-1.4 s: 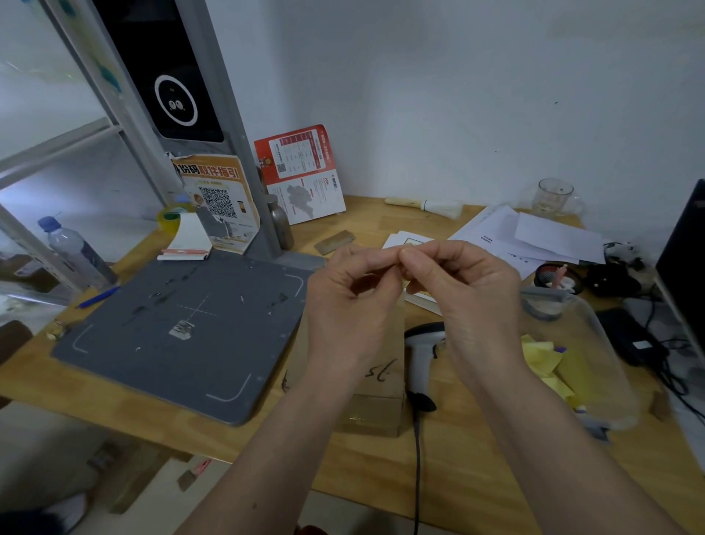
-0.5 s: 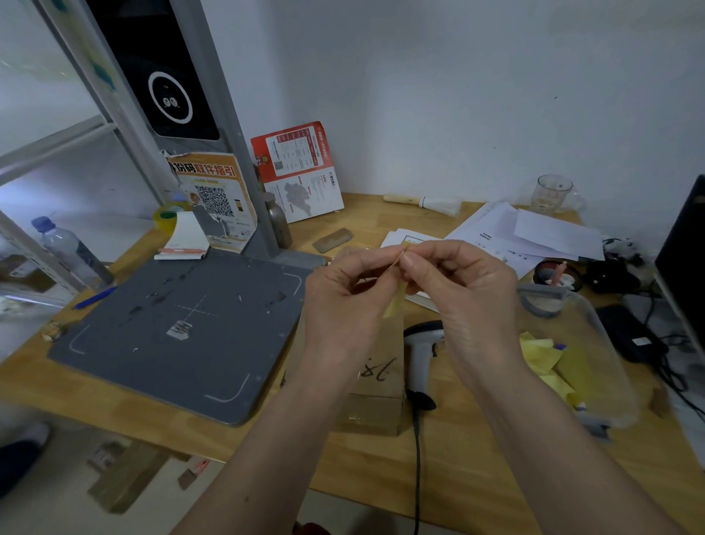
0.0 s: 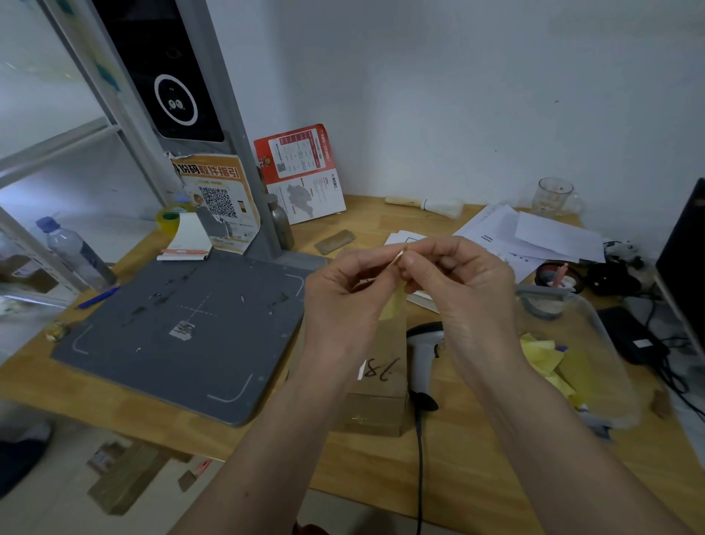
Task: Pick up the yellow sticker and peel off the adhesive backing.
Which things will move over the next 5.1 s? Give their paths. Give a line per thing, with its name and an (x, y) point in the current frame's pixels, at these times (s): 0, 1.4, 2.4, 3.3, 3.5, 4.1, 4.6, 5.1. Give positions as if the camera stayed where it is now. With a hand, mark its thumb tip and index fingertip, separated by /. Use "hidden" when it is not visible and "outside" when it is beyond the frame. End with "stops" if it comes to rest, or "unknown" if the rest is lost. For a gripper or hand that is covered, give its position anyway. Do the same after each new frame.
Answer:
yellow label sticker: (397, 278) (394, 286) (381, 281) (401, 278) (400, 280) (395, 291) (393, 299) (395, 304)
pale yellow backing paper: (392, 289) (393, 286) (381, 281) (400, 278) (399, 280) (393, 291) (390, 299) (393, 304)
left hand: (406, 264)/(409, 243) (391, 275)/(396, 244) (380, 265)/(373, 259) (385, 269)/(393, 258) (382, 268)/(395, 258) (381, 268)/(394, 261) (385, 277)/(396, 261) (404, 279)/(408, 257)
right hand: (402, 260)/(406, 253) (390, 267)/(400, 253) (383, 269)/(387, 270) (382, 275)/(396, 272) (380, 282)/(393, 271) (379, 286)/(391, 272) (393, 268)/(392, 270) (396, 263)/(396, 263)

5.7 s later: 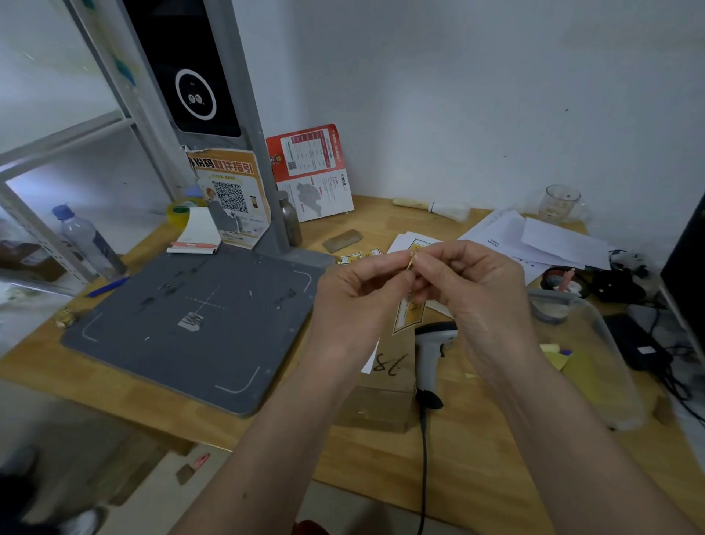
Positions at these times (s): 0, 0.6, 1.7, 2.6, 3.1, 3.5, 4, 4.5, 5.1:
yellow label sticker: (410, 295) (406, 289) (429, 250) (421, 249) (419, 250) (420, 254) (423, 265) (418, 268) (423, 278)
pale yellow backing paper: (409, 295) (405, 289) (428, 252) (419, 250) (407, 259) (408, 260) (411, 265) (411, 262) (411, 277)
left hand: (416, 270)/(425, 250) (415, 270)/(419, 253) (405, 263)/(415, 265) (406, 263)/(410, 270) (398, 266)/(403, 269) (405, 264)/(411, 267) (404, 274)/(401, 261) (404, 258)/(413, 263) (412, 263)/(420, 268)
right hand: (414, 260)/(413, 258) (415, 257)/(409, 260) (410, 265)/(407, 265) (408, 256)/(404, 269) (416, 262)/(408, 267) (414, 265)/(408, 268) (422, 275)/(424, 263) (437, 242)/(425, 257) (425, 266)/(418, 276)

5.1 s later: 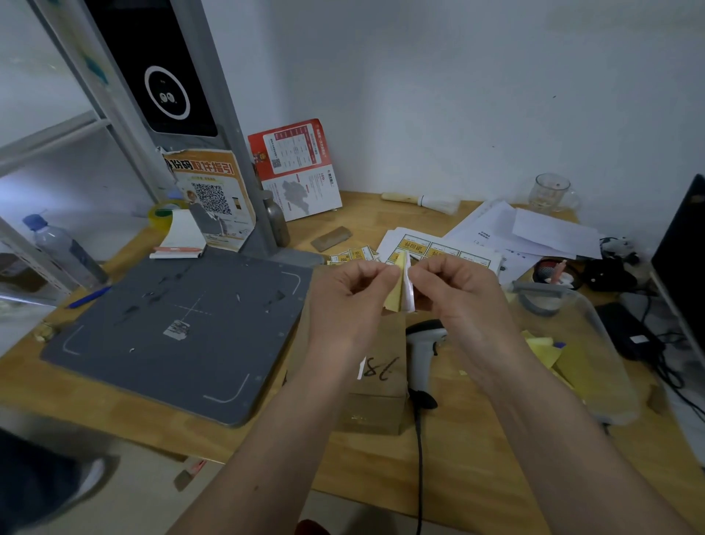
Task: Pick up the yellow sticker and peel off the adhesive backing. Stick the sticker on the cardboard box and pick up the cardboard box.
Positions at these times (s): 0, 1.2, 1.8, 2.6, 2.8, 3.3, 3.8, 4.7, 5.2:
yellow label sticker: (409, 282) (441, 271) (488, 271) (526, 267) (564, 257) (573, 293) (391, 285) (340, 255) (350, 271)
pale yellow backing paper: (394, 285) (398, 270) (418, 268) (417, 286) (481, 312) (524, 353) stops
left hand: (397, 267)/(405, 273) (387, 257)/(397, 265) (414, 255)/(415, 260) (411, 271)/(409, 274) (476, 291)/(471, 295) (508, 332)/(513, 336) (394, 274)/(392, 286) (321, 256)/(322, 258) (336, 271)/(334, 267)
right hand: (410, 270)/(404, 280) (457, 263)/(447, 270) (511, 267)/(504, 269) (544, 266)/(541, 268) (587, 258)/(580, 259) (595, 292)/(589, 292) (396, 287)/(396, 292) (342, 253)/(368, 249) (366, 266)/(367, 283)

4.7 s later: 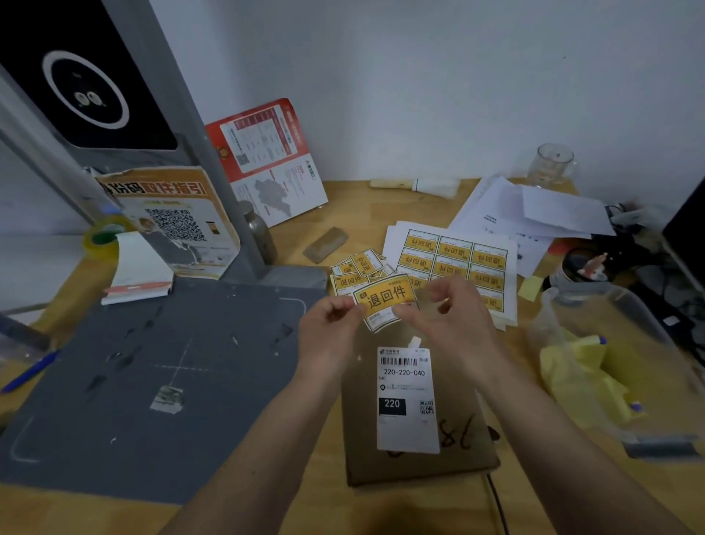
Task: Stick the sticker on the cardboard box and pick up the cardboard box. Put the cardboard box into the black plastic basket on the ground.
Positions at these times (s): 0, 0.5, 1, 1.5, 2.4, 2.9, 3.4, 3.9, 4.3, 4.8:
yellow label sticker: (387, 302) (389, 309) (388, 313) (385, 311) (385, 312) (383, 316) (383, 319) (438, 264) (641, 279) hidden
cardboard box with shipping label: (410, 388) (410, 388) (410, 388) (410, 388) (410, 388) (410, 388) (403, 384) (446, 358) (592, 389) outside
left hand: (362, 306)/(361, 307) (369, 310)/(365, 305) (379, 313)/(367, 306) (371, 329)/(369, 298) (389, 342)/(371, 300) (390, 344)/(336, 301) (332, 381)/(373, 395) (371, 357)/(408, 367) (545, 422)/(500, 347) outside
right hand: (395, 304)/(420, 289) (407, 300)/(418, 326) (395, 310)/(411, 325) (397, 319)/(402, 307) (371, 345)/(385, 311) (396, 344)/(425, 303) (456, 345)/(450, 341) (509, 334)/(485, 319) outside/(656, 386) unknown

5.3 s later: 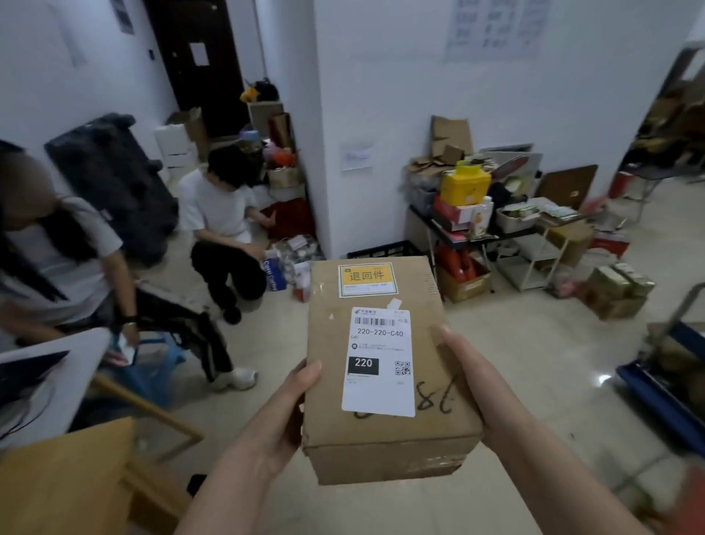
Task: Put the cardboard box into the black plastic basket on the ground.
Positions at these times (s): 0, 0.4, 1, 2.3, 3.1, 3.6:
yellow label sticker: (367, 280) (471, 247) (432, 201) (405, 165) (385, 214) (383, 252)
cardboard box with shipping label: (383, 362) (488, 306) (439, 233) (412, 175) (390, 216) (388, 254)
left hand: (323, 370)/(335, 363) (438, 307)/(437, 314) (408, 236)/(412, 250) (398, 176)/(397, 191) (379, 226)/(376, 225) (379, 265)/(376, 262)
right hand: (440, 332)/(416, 345) (541, 295)/(508, 303) (475, 224)/(459, 243) (431, 174)/(424, 180) (402, 217)/(402, 223) (398, 258)/(398, 258)

